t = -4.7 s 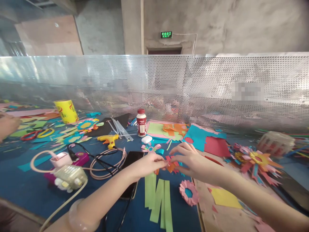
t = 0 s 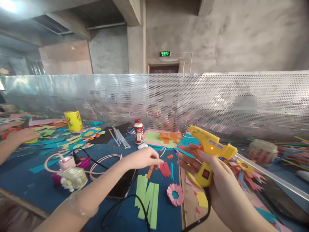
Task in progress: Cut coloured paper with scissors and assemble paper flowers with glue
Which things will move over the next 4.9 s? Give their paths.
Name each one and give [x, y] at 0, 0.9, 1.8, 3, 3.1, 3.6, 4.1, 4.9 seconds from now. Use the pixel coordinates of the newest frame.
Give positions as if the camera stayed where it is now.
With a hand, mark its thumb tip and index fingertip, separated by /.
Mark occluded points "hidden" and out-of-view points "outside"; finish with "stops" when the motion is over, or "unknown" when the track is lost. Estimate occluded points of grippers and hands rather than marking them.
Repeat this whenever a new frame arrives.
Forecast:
yellow hot glue gun: [210, 146] [190, 150] [206, 154] [205, 157] [206, 159] [207, 159] [207, 157] [168, 134]
long orange paper strip: [150, 171] [151, 154] [166, 131] [168, 134] [167, 134] [166, 133] [166, 133] [145, 111]
left hand: [164, 164]/[158, 172] [154, 152]/[152, 153] [164, 127]/[164, 131] [165, 130]/[163, 134] [165, 129]/[163, 134] [164, 129]/[163, 134] [163, 128]/[162, 133] [142, 112]/[141, 112]
right hand: [197, 152]/[191, 145] [182, 157]/[181, 165] [194, 164]/[185, 156] [193, 162]/[182, 158] [195, 164]/[183, 162] [193, 164]/[186, 161] [194, 162]/[187, 167] [161, 141]/[163, 142]

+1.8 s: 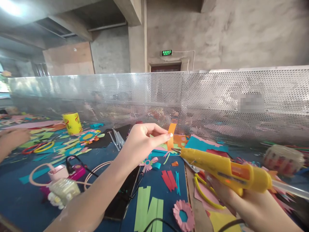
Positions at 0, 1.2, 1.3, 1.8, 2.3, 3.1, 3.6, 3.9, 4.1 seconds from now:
yellow hot glue gun: [227, 171] [228, 177] [229, 178] [229, 176] [228, 175] [174, 140] [111, 150] hidden hidden
long orange paper strip: [171, 137] [173, 140] [172, 140] [172, 139] [171, 138] [147, 114] [128, 103] [140, 112] [149, 118]
left hand: [170, 135]/[170, 138] [171, 138]/[169, 143] [171, 138]/[168, 143] [170, 137]/[168, 143] [169, 137]/[168, 142] [143, 116]/[141, 116] [120, 104]/[118, 104] [128, 114]/[127, 113] [141, 120]/[141, 119]
right hand: [211, 184]/[197, 171] [211, 184]/[194, 175] [213, 186]/[195, 179] [210, 184]/[197, 177] [212, 183]/[201, 187] [167, 151]/[168, 151] [105, 144]/[106, 145] unknown

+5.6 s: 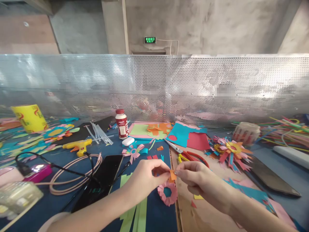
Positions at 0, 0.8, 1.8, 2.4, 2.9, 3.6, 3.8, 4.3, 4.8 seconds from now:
right hand: [174, 171]/[180, 178] [173, 179]/[178, 188] [174, 179]/[178, 188] [174, 178]/[182, 190] [176, 179]/[181, 189] [176, 178]/[177, 183] [176, 179]/[178, 186] [175, 179]/[177, 187] [174, 182]/[179, 191]

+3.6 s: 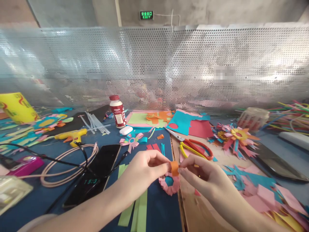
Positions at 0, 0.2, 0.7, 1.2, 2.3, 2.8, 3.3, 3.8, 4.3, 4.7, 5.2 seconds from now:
long orange paper strip: [174, 168] [175, 169] [175, 171] [176, 172] [175, 172] [175, 171] [176, 171] [179, 184] [180, 178] [182, 170] [182, 171]
left hand: [172, 165]/[173, 169] [172, 166]/[173, 167] [173, 168]/[173, 171] [172, 169]/[173, 171] [174, 169]/[173, 171] [171, 168]/[171, 171] [173, 168]/[171, 171] [174, 180]/[181, 172] [177, 172]/[181, 170] [178, 174]/[177, 171] [178, 174]/[175, 174]
right hand: [179, 168]/[179, 174] [179, 170]/[181, 177] [178, 170]/[180, 178] [177, 173]/[182, 182] [178, 172]/[183, 182] [174, 174]/[176, 178] [183, 172]/[182, 174] [188, 185]/[180, 181] [186, 179]/[181, 180] [186, 173]/[182, 175] [184, 174]/[181, 176]

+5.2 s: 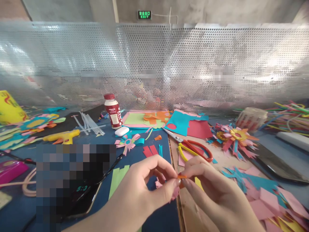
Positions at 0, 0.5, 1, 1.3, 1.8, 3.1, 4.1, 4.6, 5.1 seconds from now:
long orange paper strip: [182, 177] [183, 179] [183, 181] [183, 184] [187, 188] [188, 191] [179, 184] [192, 219] [183, 201]
left hand: [177, 180]/[174, 181] [178, 180]/[175, 181] [178, 181]/[175, 181] [174, 183]/[173, 185] [177, 188]/[177, 192] [181, 197]/[183, 195] [159, 190]/[178, 183] [158, 205]/[177, 213] [162, 191]/[175, 192]
right hand: [183, 181]/[181, 183] [183, 177]/[181, 186] [184, 180]/[181, 187] [183, 183]/[182, 187] [184, 187]/[186, 190] [185, 192]/[188, 195] [190, 181]/[188, 184] unknown

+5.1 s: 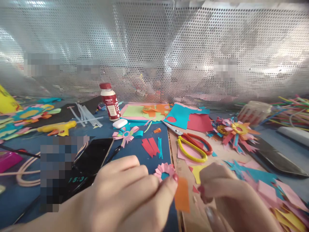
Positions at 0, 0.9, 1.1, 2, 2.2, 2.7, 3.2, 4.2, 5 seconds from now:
left hand: [160, 184]/[174, 186] [170, 194]/[170, 200] [170, 195]/[168, 201] [169, 197]/[170, 204] [168, 199]/[169, 204] [169, 195]/[169, 202] stops
right hand: [202, 205]/[202, 197] [186, 189]/[189, 196] [186, 192]/[188, 195] [183, 194]/[186, 199] [183, 195]/[186, 200] [182, 193]/[187, 195] [185, 192]/[187, 194] [184, 194]/[187, 198] [215, 216]/[213, 192]

